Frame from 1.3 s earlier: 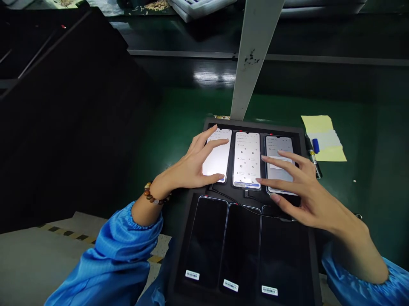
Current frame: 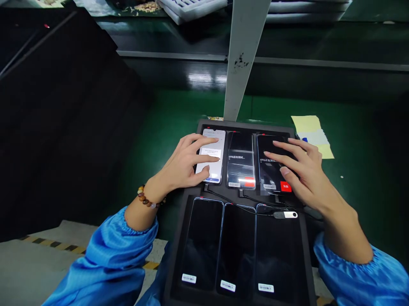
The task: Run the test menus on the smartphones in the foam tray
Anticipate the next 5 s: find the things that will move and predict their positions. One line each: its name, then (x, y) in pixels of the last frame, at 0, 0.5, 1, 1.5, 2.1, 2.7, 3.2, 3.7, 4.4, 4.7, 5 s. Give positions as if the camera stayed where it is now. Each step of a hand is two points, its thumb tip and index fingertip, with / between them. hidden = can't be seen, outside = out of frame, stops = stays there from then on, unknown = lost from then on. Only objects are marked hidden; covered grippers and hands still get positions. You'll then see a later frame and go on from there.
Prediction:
black USB adapter cable with flash drive: (303, 204) (303, 204) (303, 204) (303, 204) (303, 204) (303, 204) (344, 222) (337, 228) (333, 225) stops
black USB adapter cable with silver flash drive: (272, 205) (272, 205) (272, 205) (272, 205) (272, 205) (272, 205) (272, 205) (272, 205) (272, 205) (280, 212) (285, 211)
left hand: (208, 167)/(219, 163) (202, 147)/(206, 134) (198, 149)/(207, 136) (197, 149)/(206, 135) (197, 149)/(207, 136) (201, 147)/(205, 136) (206, 196)/(205, 195) (207, 190)/(206, 192) (208, 193)/(208, 196) stops
right hand: (283, 169)/(266, 154) (290, 156)/(288, 137) (290, 155)/(286, 139) (290, 155)/(286, 140) unknown

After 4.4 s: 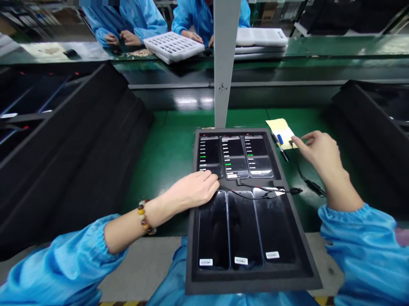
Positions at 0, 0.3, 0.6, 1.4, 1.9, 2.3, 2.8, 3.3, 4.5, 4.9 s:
black USB adapter cable with silver flash drive: (268, 189) (270, 189) (275, 189) (273, 190) (275, 186) (309, 183) (307, 173) stops
black USB adapter cable with silver flash drive: (250, 198) (250, 198) (250, 198) (250, 198) (250, 198) (250, 198) (253, 195) (247, 192) (332, 167) (316, 166)
left hand: (211, 184)/(211, 189) (211, 184)/(211, 186) (212, 185)/(211, 186) (212, 184)/(211, 185) (213, 184)/(211, 185) (212, 183)/(212, 183) (208, 178)/(210, 178) (188, 161)/(188, 161) (191, 159)/(191, 160) (201, 145)/(203, 143)

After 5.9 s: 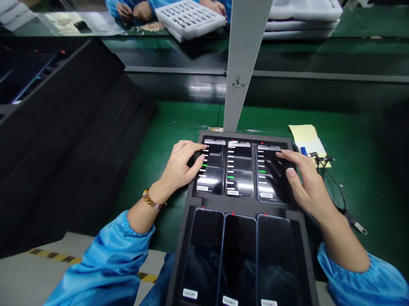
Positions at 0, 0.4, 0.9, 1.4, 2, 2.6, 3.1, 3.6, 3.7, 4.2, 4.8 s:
left hand: (203, 156)/(207, 149) (203, 161)/(210, 154) (206, 168)/(206, 173) (203, 159)/(209, 155) (208, 166)/(208, 145) (215, 188)/(217, 151) (203, 156)/(206, 143) (205, 158)/(207, 144) (204, 164)/(207, 150) (201, 203)/(204, 186) (210, 207)/(219, 195)
right hand: (287, 171)/(282, 152) (287, 172)/(280, 152) (294, 176)/(277, 180) (287, 186)/(265, 180) (275, 194)/(275, 162) (269, 200)/(257, 184) (254, 160)/(244, 150) (239, 159)/(229, 153) (240, 167)/(229, 159) (243, 206)/(228, 196) (267, 212)/(252, 200)

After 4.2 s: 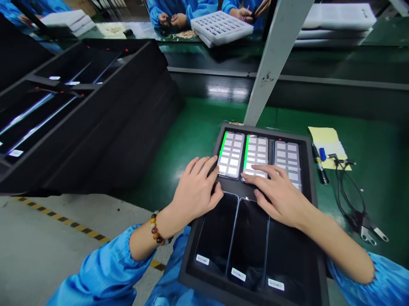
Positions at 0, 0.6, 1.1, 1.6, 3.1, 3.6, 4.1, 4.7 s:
left hand: (219, 183)/(222, 169) (227, 187)/(236, 179) (226, 180)/(240, 172) (230, 160)/(242, 152) (228, 142)/(233, 134) (231, 144)/(238, 136) (229, 143)/(235, 138) (220, 172)/(231, 169)
right hand: (258, 191)/(244, 180) (281, 200)/(267, 187) (280, 186)/(265, 174) (277, 165)/(265, 154) (266, 147)/(257, 141) (260, 146)/(248, 141) (267, 149)/(256, 143) (272, 187)/(255, 176)

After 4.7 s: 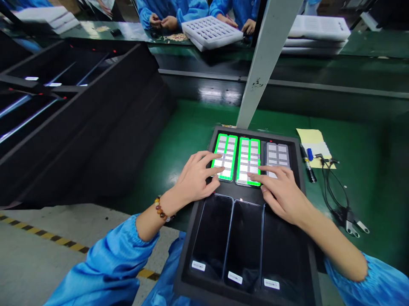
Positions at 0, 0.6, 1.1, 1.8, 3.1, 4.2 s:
left hand: (214, 174)/(225, 172) (210, 177)/(219, 176) (210, 177)/(218, 169) (210, 176)/(216, 169) (219, 170)/(226, 158) (220, 166)/(223, 153)
right hand: (265, 187)/(249, 177) (264, 189)/(249, 180) (259, 184)/(244, 174) (262, 184)/(246, 174) (264, 173)/(252, 164) (271, 169)/(259, 162)

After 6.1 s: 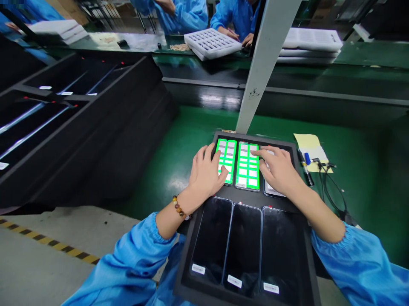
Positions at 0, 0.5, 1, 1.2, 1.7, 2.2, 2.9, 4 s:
left hand: (221, 166)/(220, 152) (223, 165)/(227, 154) (219, 159)/(221, 149) (227, 159)/(233, 149) (221, 152)/(223, 141) stops
right hand: (261, 161)/(250, 155) (251, 158)/(241, 153) (256, 155)/(248, 152) (268, 154)/(259, 149) (279, 156)/(268, 149) (282, 195)/(266, 184) (308, 213)/(291, 197) (280, 155)/(268, 150)

